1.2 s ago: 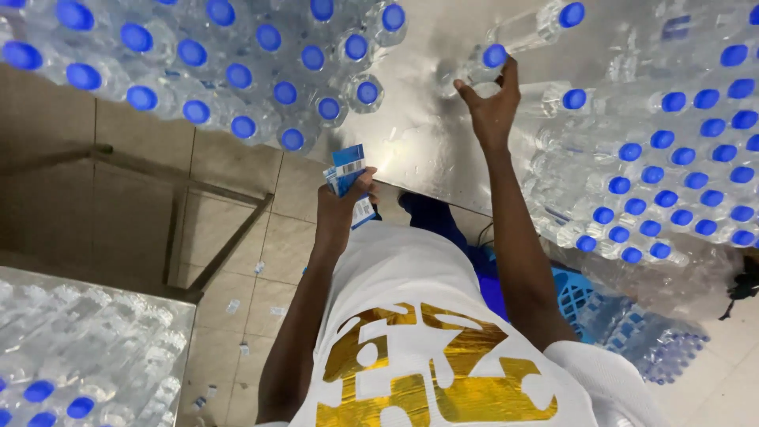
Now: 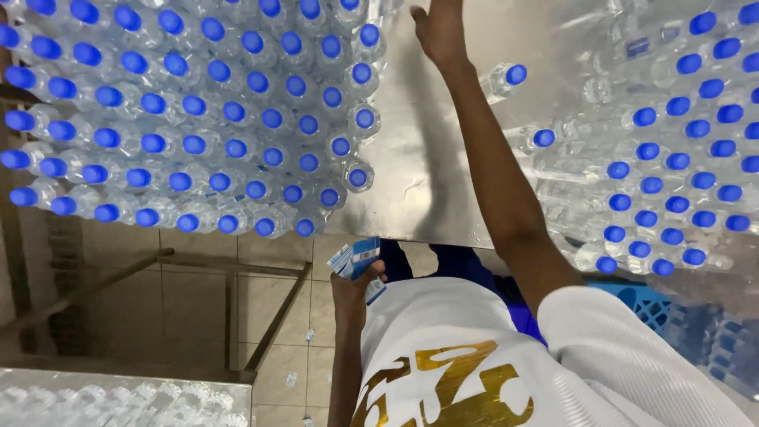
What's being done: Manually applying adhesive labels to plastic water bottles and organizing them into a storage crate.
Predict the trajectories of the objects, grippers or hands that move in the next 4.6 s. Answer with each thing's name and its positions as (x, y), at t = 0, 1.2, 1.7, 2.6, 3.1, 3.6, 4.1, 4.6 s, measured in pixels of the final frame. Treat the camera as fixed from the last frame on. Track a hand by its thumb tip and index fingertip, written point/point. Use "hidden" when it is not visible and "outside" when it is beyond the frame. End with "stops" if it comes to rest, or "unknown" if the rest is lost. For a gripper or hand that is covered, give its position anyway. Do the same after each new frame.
stack of blue and white labels: (359, 261) (407, 275) (356, 251) (373, 247) (373, 253) (372, 260) (369, 254) (359, 293)
clear water bottle with blue cap: (498, 83) (498, 83) (498, 83) (470, 138) (469, 137) (472, 139) (465, 136) outside
blue and white bottle label: hidden (437, 252) (485, 134) (468, 143) (445, 143) (443, 145) (439, 141) outside
left hand: (384, 265)/(377, 261) (411, 251)/(413, 248) (387, 235)/(369, 236) (399, 239)/(385, 236) (395, 245)/(388, 247) (394, 250)/(385, 249) (393, 245)/(382, 244) (348, 281)/(366, 275)
right hand: (429, 30)/outside (431, 245)/(434, 227) (505, 140)/(509, 132) (458, 154)/(504, 113) (453, 160)/(475, 118) (447, 161)/(467, 116) (447, 152)/(477, 116) outside

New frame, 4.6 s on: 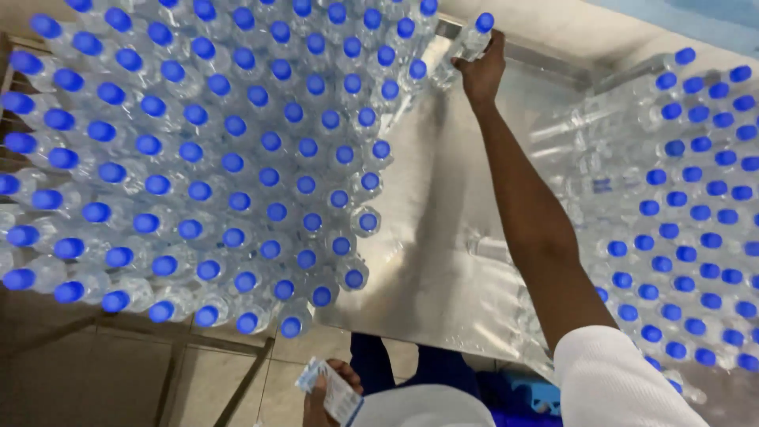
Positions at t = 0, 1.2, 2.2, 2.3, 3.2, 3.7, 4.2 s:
stack of blue and white labels: (331, 389) (423, 307) (418, 324) (412, 325) (387, 331) stops
clear water bottle with blue cap: (492, 248) (497, 263) (490, 265) stops
blue and white bottle label: hidden (446, 329) (540, 277) (533, 272) (528, 276) (509, 270) (504, 268)
left hand: (321, 374)/(340, 367) (466, 319)/(443, 310) (442, 312)/(434, 312) (436, 312)/(428, 312) (406, 315)/(404, 316) stops
right hand: (447, 61)/(479, 35) (499, 277)/(511, 242) (548, 268)/(562, 261) (541, 261)/(554, 257) (535, 260)/(542, 265) (510, 268)/(520, 268) (488, 272)/(541, 248)

